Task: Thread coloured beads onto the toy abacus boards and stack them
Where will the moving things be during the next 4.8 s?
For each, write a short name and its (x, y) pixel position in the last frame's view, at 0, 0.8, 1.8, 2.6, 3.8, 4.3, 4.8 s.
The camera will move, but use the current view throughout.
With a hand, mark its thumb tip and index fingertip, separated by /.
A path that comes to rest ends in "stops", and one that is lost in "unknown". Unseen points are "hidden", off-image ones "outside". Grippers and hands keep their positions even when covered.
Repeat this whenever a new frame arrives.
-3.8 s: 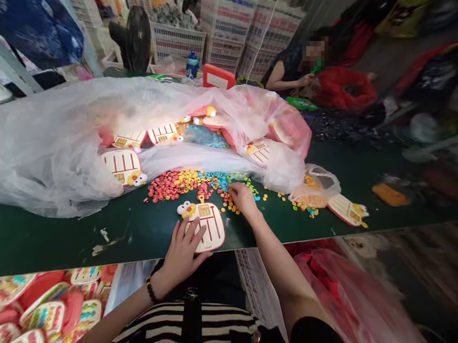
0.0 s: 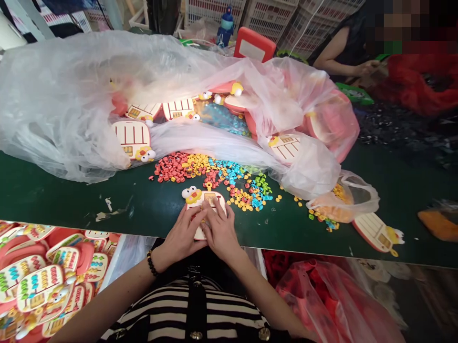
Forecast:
left hand: (208, 235)/(208, 210) (212, 239)/(211, 219) (212, 239)/(210, 220) (212, 241)/(210, 215) (208, 233)/(204, 206) (213, 243)/(211, 216) (211, 236)/(207, 213)
right hand: (202, 223)/(199, 205) (236, 189)/(238, 182) (217, 196)/(210, 196) (245, 189)/(240, 185) (201, 223)/(197, 205) (244, 210)/(242, 207) (242, 183)/(239, 180)

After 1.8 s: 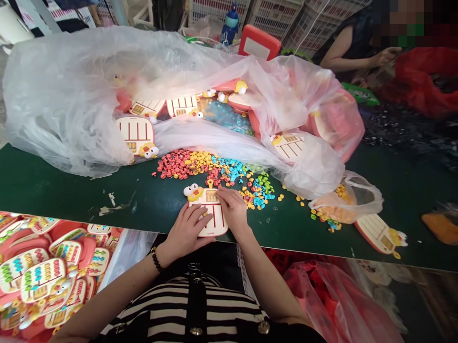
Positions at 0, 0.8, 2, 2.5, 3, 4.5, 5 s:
left hand: (214, 236)/(212, 217) (213, 238)/(213, 212) (210, 230)/(207, 203) (214, 240)/(213, 214) (213, 233)/(209, 210) (212, 231)/(211, 211) (222, 233)/(220, 204)
right hand: (220, 194)/(213, 193) (248, 188)/(243, 184) (203, 219)/(200, 202) (246, 209)/(245, 205) (244, 181)/(242, 179) (216, 215)/(210, 206) (232, 175)/(230, 170)

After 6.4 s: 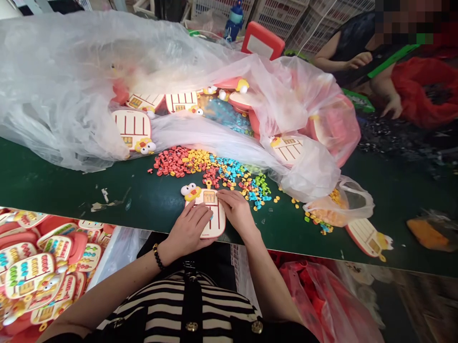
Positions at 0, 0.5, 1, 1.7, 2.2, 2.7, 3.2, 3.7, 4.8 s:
left hand: (215, 232)/(214, 213) (216, 234)/(215, 214) (216, 235)/(217, 211) (215, 234)/(215, 218) (216, 234)/(216, 215) (211, 232)/(215, 210) (214, 234)/(217, 215) (215, 232)/(216, 210) (213, 233)/(212, 201)
right hand: (220, 198)/(212, 195) (219, 203)/(213, 205) (219, 194)/(215, 194) (221, 191)/(214, 183) (212, 203)/(210, 188) (211, 221)/(210, 202) (263, 202)/(265, 201) (215, 196)/(212, 189) (215, 202)/(212, 195)

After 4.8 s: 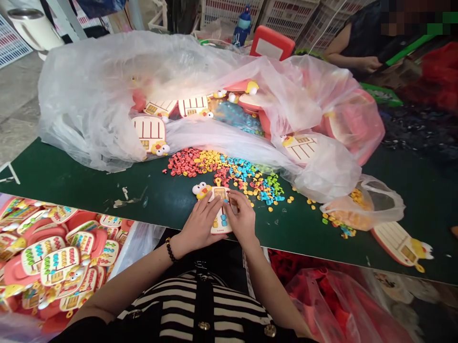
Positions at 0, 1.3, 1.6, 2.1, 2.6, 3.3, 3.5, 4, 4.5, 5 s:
right hand: (226, 201)/(223, 194) (267, 186)/(265, 177) (269, 182)/(269, 177) (227, 189)/(222, 184) (272, 181)/(268, 177) (227, 190)/(220, 188) (227, 197)/(220, 197) (252, 178)/(249, 175) (226, 187)/(221, 186) (231, 193)/(228, 194)

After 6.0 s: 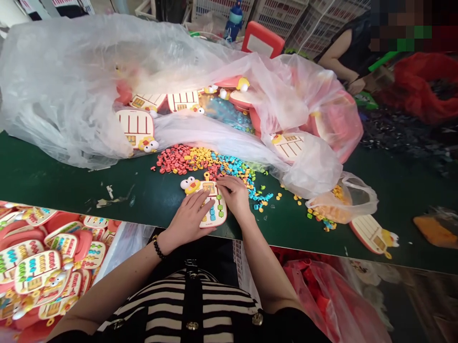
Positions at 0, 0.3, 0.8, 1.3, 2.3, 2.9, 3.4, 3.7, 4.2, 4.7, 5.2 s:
cream and red duck abacus board: (206, 204) (206, 203) (206, 203) (207, 202) (207, 202) (206, 202) (206, 202) (206, 202) (206, 202) (207, 201) (186, 208)
left hand: (213, 224)/(215, 202) (213, 224)/(215, 202) (213, 224)/(215, 202) (215, 225)/(216, 201) (214, 224)/(215, 201) (213, 224)/(214, 202) (214, 224)/(215, 201) (215, 224)/(215, 202) (214, 224)/(215, 201) (215, 225)/(216, 201) (181, 226)/(187, 214)
right hand: (216, 183)/(212, 184) (217, 183)/(212, 182) (218, 186)/(215, 167) (219, 185)/(212, 178) (258, 203)/(252, 201) (241, 199)/(240, 203) (223, 182)/(223, 180) (219, 183)/(215, 182) (219, 185)/(213, 183) (214, 185)/(216, 184) (209, 184)/(205, 184)

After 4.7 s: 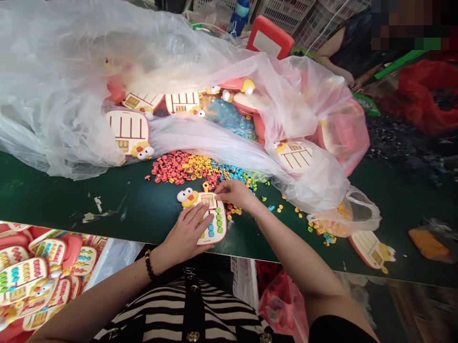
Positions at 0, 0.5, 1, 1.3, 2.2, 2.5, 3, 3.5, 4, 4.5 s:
cream and red duck abacus board: (205, 216) (182, 229) outside hidden hidden hidden hidden hidden hidden hidden
cream and red duck abacus board: (142, 101) (142, 101) (142, 101) (141, 103) (188, 253) (194, 232) (204, 223) (203, 220) stops
left hand: (212, 241)/(214, 216) (176, 244)/(183, 234) (61, 235)/(43, 229) (162, 114)/(161, 108) (163, 250)/(180, 253) (174, 236)/(188, 228) (201, 250)/(212, 234) (210, 248)/(216, 229) (206, 245)/(214, 226) (207, 248)/(210, 214)
right hand: (213, 198)/(215, 196) (208, 205)/(204, 202) (244, 233)/(239, 226) (243, 234)/(239, 226) (234, 225)/(236, 218) (238, 205)/(238, 200) (233, 194)/(227, 193) (220, 212)/(211, 203) (215, 225)/(207, 213) (240, 191)/(236, 192)

